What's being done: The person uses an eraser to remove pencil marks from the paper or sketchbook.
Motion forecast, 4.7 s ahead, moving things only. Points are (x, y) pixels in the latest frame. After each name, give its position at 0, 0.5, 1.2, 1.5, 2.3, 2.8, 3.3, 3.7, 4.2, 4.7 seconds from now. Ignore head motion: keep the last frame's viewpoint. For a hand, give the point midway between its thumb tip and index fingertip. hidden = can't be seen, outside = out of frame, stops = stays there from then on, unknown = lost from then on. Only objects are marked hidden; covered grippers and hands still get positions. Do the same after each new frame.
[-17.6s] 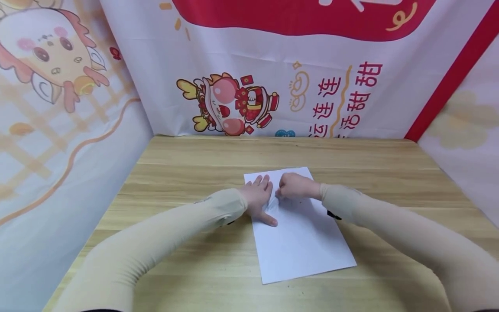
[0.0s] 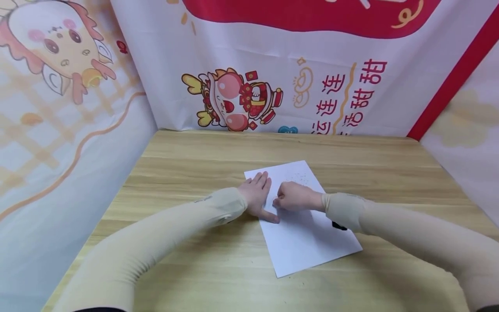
small eraser: (275, 205) (275, 206) (272, 194) (276, 208) (281, 208) (279, 204) (278, 206) stops
right hand: (272, 200) (271, 202) (270, 194) (273, 206) (282, 208) (278, 204) unknown

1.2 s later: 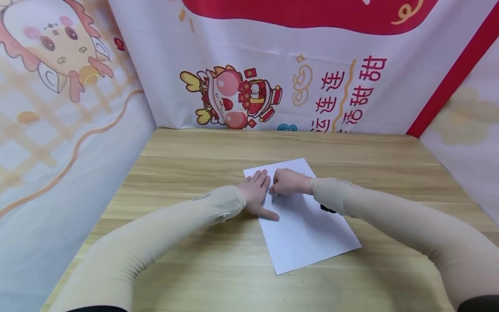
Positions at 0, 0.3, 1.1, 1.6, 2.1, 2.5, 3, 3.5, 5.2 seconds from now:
small eraser: (271, 192) (275, 206) (280, 206) (279, 202) (277, 204) (276, 206) (275, 205) (274, 204) (269, 208)
right hand: (269, 192) (273, 204) (281, 206) (277, 202) unknown

